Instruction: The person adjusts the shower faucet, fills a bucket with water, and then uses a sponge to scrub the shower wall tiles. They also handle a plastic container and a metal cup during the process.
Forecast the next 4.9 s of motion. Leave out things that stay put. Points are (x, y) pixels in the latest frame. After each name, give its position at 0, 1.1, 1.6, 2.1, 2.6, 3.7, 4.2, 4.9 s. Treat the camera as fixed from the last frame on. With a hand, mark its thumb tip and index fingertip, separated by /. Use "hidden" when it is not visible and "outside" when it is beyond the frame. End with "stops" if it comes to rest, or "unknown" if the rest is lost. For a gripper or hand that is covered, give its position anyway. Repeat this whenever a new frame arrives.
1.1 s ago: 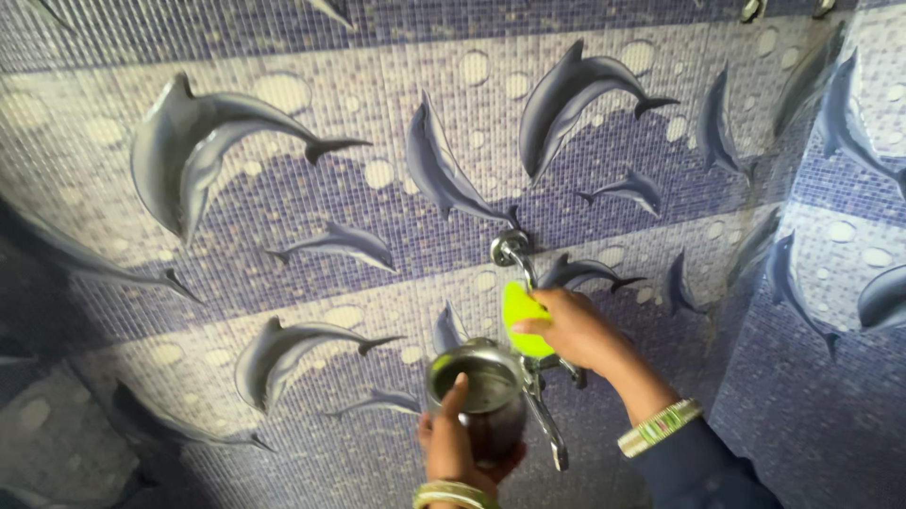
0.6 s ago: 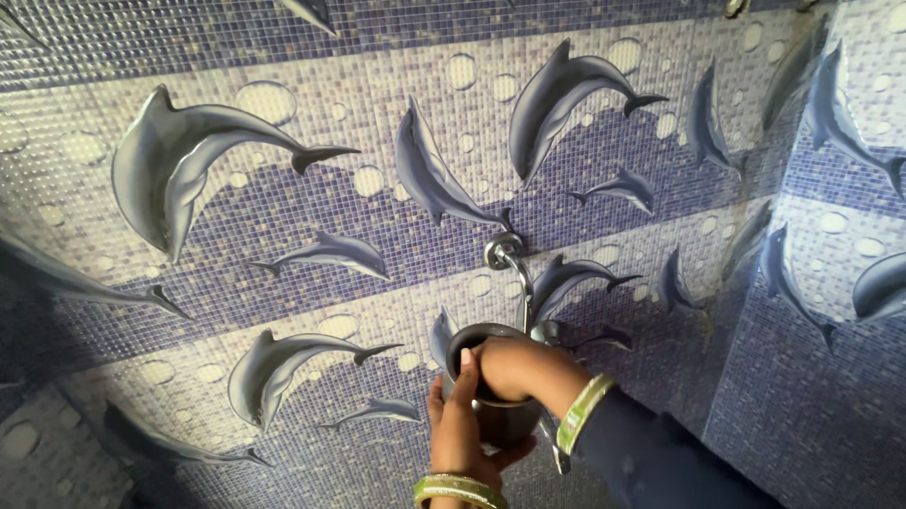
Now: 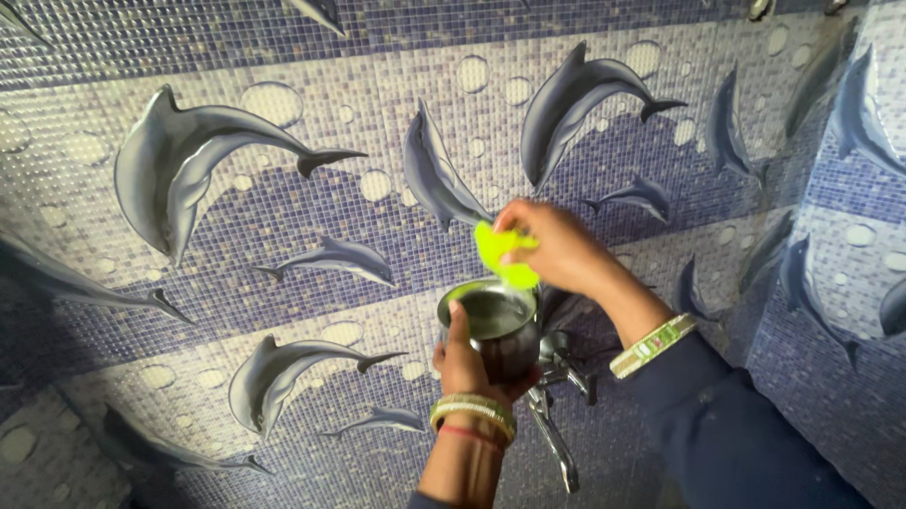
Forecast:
steel cup: (491, 331) (461, 352) (460, 369) (467, 364) (459, 361) (457, 380) (440, 377) (388, 398)
neon green scrubbing sponge: (505, 254) (526, 225) (531, 232) (534, 244) (537, 309) hidden (467, 294) (481, 319)
left hand: (450, 304)/(442, 340) (448, 338)/(427, 350) (453, 353)/(408, 382) (456, 349)/(421, 370) (448, 347)/(414, 368) (419, 341)/(395, 372) (405, 356)/(380, 388) (369, 382)/(324, 417)
right hand: (500, 259)/(498, 228) (506, 249)/(516, 219) (524, 246)/(526, 231) (526, 265)/(540, 244) (535, 317)/(541, 298) (464, 363)/(457, 359) (471, 302)/(467, 286) (480, 325)/(493, 316)

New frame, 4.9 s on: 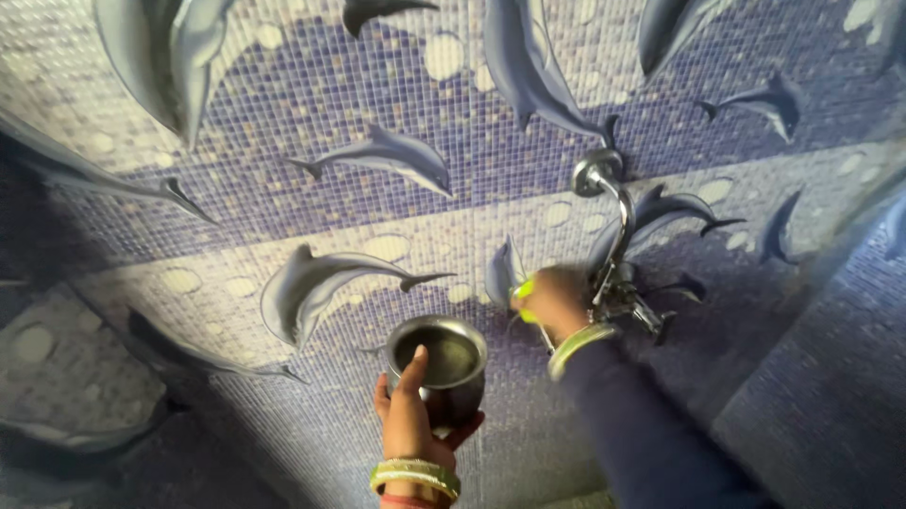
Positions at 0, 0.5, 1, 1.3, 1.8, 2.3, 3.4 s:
steel cup: (437, 370) (438, 378) (431, 384) (420, 383) (426, 390) (429, 380) (397, 387)
neon green scrubbing sponge: (528, 298) (542, 297) (527, 302) (523, 303) (533, 303) (532, 314) (520, 315)
left hand: (420, 356)/(382, 383) (419, 358)/(383, 388) (413, 366)/(372, 392) (404, 369)/(365, 396) (412, 377)/(370, 399) (416, 364)/(388, 372) (383, 375)/(346, 388)
right hand: (527, 304)/(540, 296) (510, 300)/(514, 300) (492, 320)/(510, 312) (511, 300)/(530, 298) (506, 305)/(519, 298) (505, 310)/(521, 293) (517, 296)/(532, 303)

